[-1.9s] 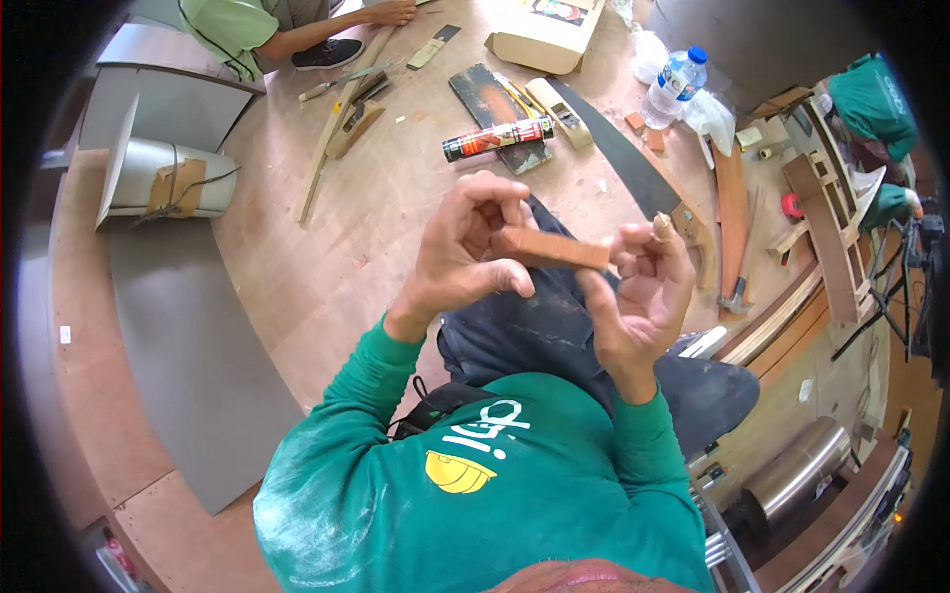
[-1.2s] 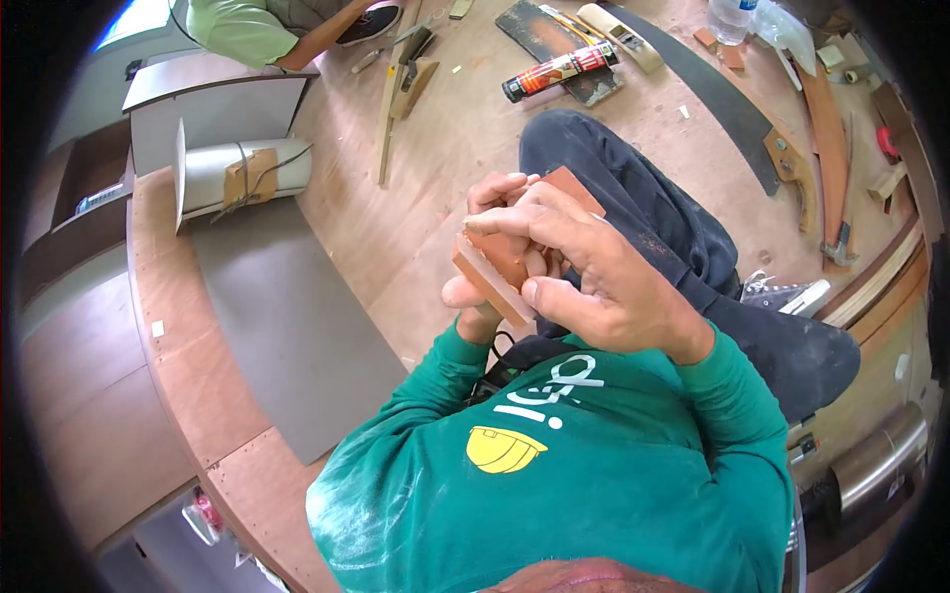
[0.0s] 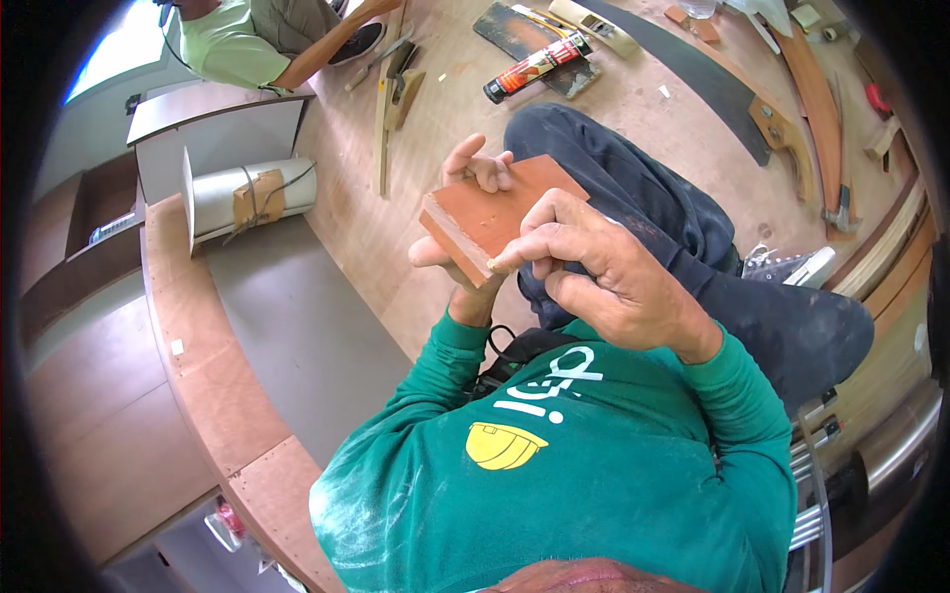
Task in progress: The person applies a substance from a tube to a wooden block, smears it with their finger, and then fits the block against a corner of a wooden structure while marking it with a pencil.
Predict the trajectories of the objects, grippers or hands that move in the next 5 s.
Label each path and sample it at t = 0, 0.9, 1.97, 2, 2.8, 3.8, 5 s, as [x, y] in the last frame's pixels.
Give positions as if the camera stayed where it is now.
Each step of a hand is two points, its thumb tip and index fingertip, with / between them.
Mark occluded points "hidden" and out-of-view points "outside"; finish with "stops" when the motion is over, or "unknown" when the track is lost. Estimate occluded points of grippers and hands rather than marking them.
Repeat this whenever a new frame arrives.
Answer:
reddish-brown wooden block: [497, 215] [477, 193] [516, 151] [517, 147] [582, 111] [513, 135] [518, 133]
left hand: [419, 270]/[479, 135] [434, 194]/[496, 152] [485, 168]/[465, 82] [509, 175]/[468, 80] [651, 166]/[532, 60] [558, 156]/[481, 88] [572, 152]/[494, 91]
right hand: [567, 283]/[509, 269] [498, 210]/[511, 140] [554, 161]/[581, 90] [559, 157]/[586, 88] [655, 131]/[682, 70] [742, 185]/[741, 145] [797, 183]/[818, 169]

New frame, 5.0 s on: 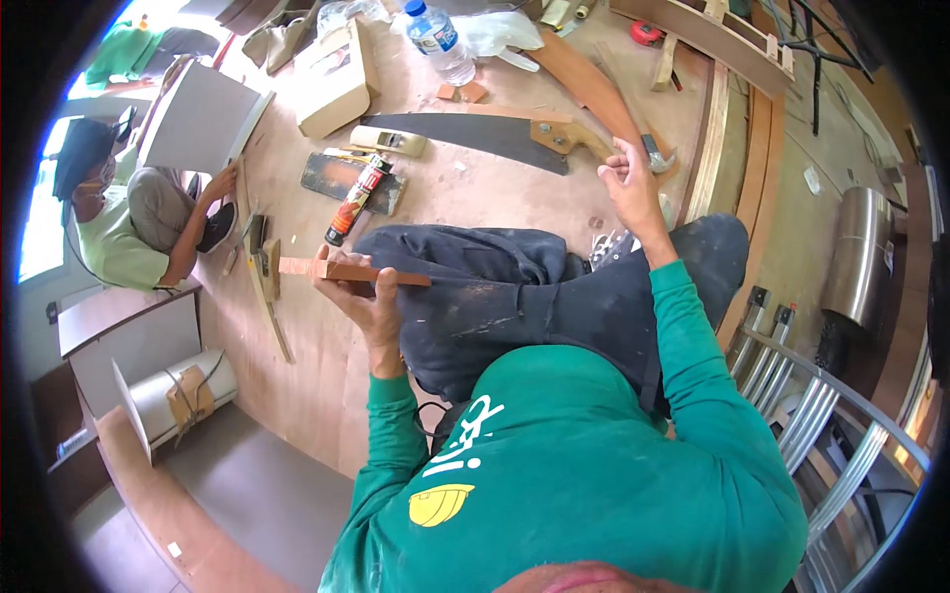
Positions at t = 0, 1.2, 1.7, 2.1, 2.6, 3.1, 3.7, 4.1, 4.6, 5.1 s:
reddish-brown wooden block: [350, 271] [362, 256] [372, 246] [377, 248] [380, 251] [380, 254] [367, 229] [462, 223] [528, 220] [522, 220]
hand saw with wooden handle: [502, 136] [492, 153] [485, 151] [457, 143] stops
left hand: [392, 267]/[324, 245] [410, 259]/[340, 241] [423, 252]/[349, 234] [428, 258]/[352, 237] [432, 263]/[349, 239] [436, 269]/[347, 244] [400, 260]/[350, 212] [418, 205]/[470, 179] [441, 161]/[476, 153] [448, 167]/[468, 155]
right hand: [602, 165]/[616, 140] [555, 130]/[568, 129] [569, 131]/[581, 129] [475, 101]/[490, 78] [474, 100]/[499, 95] [482, 93]/[503, 92] [497, 82]/[524, 68] [509, 185]/[526, 149] [528, 190]/[538, 143] [518, 196]/[552, 143]

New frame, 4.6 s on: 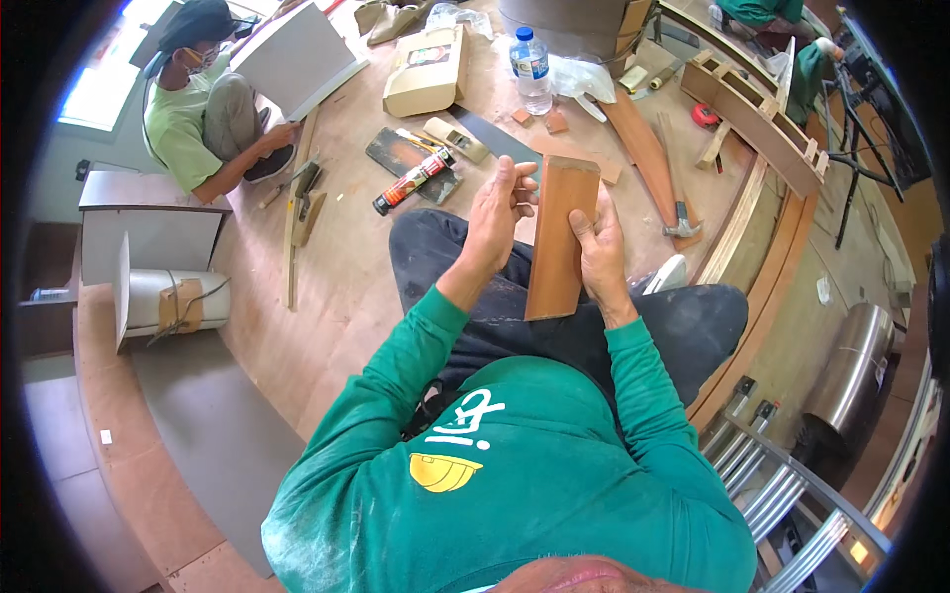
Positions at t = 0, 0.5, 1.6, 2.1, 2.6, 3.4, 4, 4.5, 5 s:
reddish-brown wooden block: [561, 237] [557, 236] [493, 221] [456, 252] [459, 260] [458, 256] [427, 280] stops
left hand: [507, 163]/[535, 168] [509, 171]/[528, 168] [484, 207]/[487, 180] [437, 258]/[439, 224] [442, 267]/[443, 234] [436, 257]/[438, 219] [394, 284]/[386, 268] [394, 288]/[394, 273] [393, 277]/[385, 260]
right hand: [570, 209]/[588, 177] [560, 213]/[600, 181] [493, 252]/[544, 187] [470, 275]/[495, 209] [470, 280]/[494, 213] [467, 274]/[495, 208] [446, 294]/[448, 230] stops

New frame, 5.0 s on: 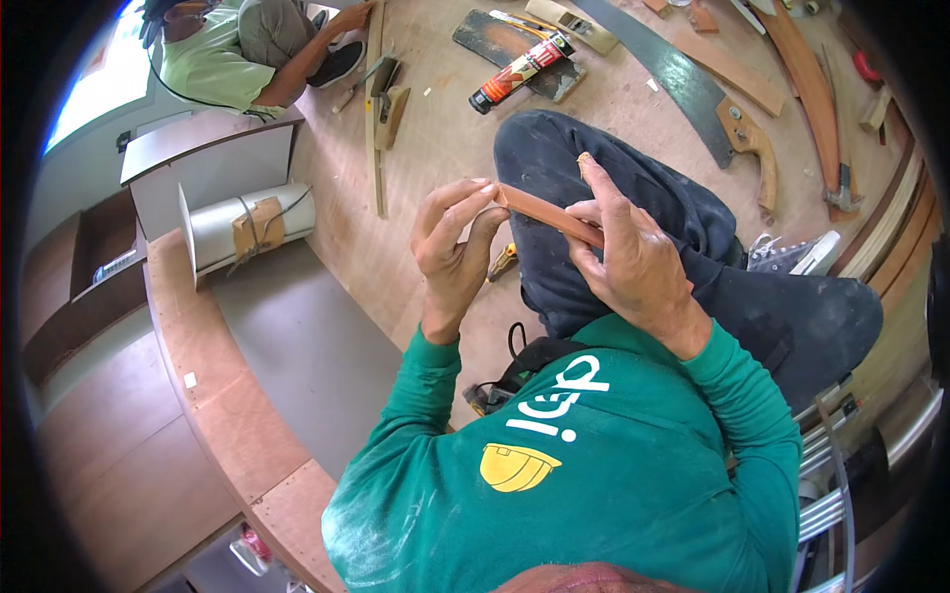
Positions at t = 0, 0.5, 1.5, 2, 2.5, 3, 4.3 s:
reddish-brown wooden block: [552, 218] [558, 218] [603, 239] [619, 285] [619, 247] [693, 179] [683, 181]
left hand: [502, 209]/[491, 190] [513, 206]/[501, 188] [543, 249]/[533, 180] [575, 294]/[576, 251] [584, 243]/[584, 197] [681, 158]/[675, 117] [665, 159]/[655, 119]
right hand: [578, 235]/[585, 159] [581, 234]/[587, 161] [630, 264]/[677, 188] [650, 306]/[711, 237] [657, 274]/[720, 202] [706, 135]/[764, 99] [715, 102]/[733, 81]

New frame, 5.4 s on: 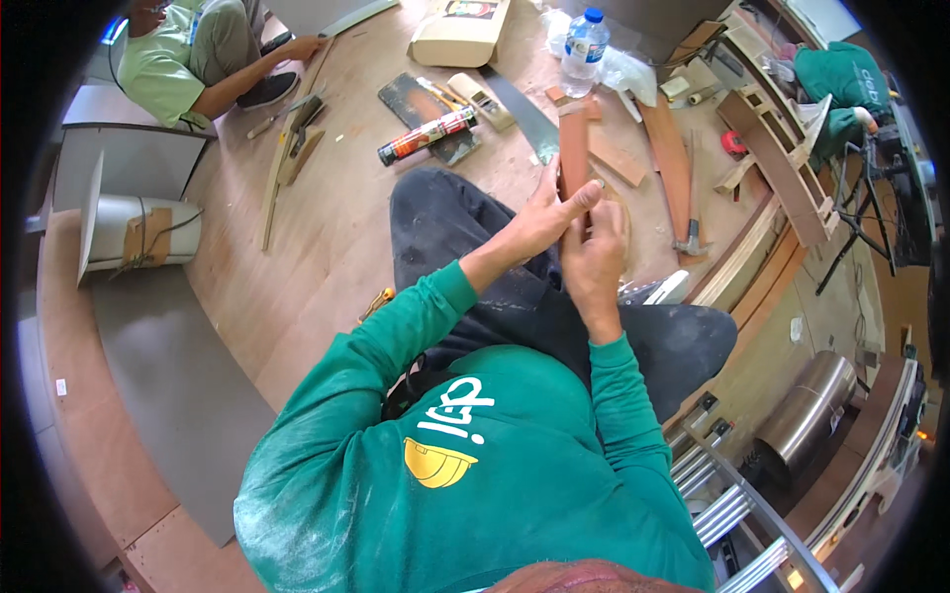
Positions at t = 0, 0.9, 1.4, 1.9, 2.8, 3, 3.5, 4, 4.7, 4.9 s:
reddish-brown wooden block: [574, 166] [497, 171] [478, 189] [471, 203] stops
left hand: [588, 181]/[574, 157] [499, 187]/[504, 165] [486, 206]/[499, 192] [487, 217]/[500, 206] [491, 212]/[504, 202] [490, 212]/[502, 201] [490, 212]/[501, 201] [487, 212]/[500, 204] [492, 219]/[502, 204] [487, 225]/[497, 206]
right hand: [568, 214]/[585, 192] [633, 248]/[646, 229] [530, 254]/[577, 213] [576, 254]/[606, 229] [571, 250]/[586, 237] [574, 248]/[588, 236] [570, 248]/[579, 240] [560, 247]/[559, 254] [580, 238]/[571, 235] [573, 232]/[583, 204]

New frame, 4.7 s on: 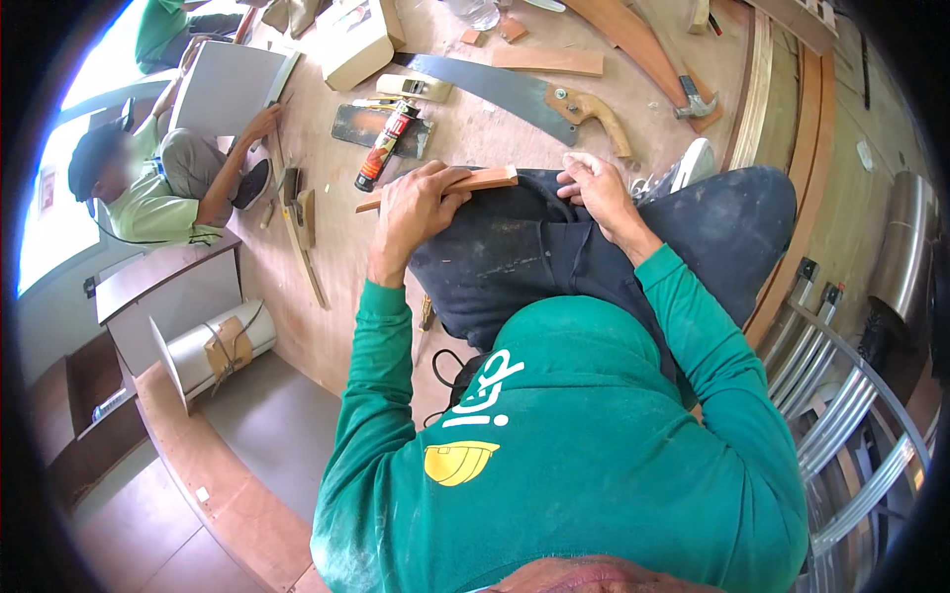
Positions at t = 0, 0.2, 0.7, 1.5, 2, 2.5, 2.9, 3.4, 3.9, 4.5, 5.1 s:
reddish-brown wooden block: [439, 187] [439, 191] [440, 195] [442, 192] [445, 196] [445, 197] [445, 198] [445, 199] [425, 199] [633, 77] [751, 107]
left hand: [465, 193]/[467, 174] [465, 200]/[464, 178] [461, 203]/[468, 178] [466, 204]/[466, 179] [455, 210]/[434, 171] [461, 209]/[424, 171] [460, 210]/[425, 171] [461, 206]/[426, 169] [469, 205]/[412, 171] [390, 227]/[342, 226] [407, 221]/[380, 222]
right hand: [567, 159]/[563, 159] [546, 160]/[544, 127] [508, 176]/[489, 128] [555, 138]/[553, 100] [668, 128]/[669, 130] [673, 122]/[671, 123] [665, 122]/[674, 116] [638, 123]/[665, 98] [476, 205]/[415, 154] [633, 102]/[644, 69] [776, 109]/[746, 109]

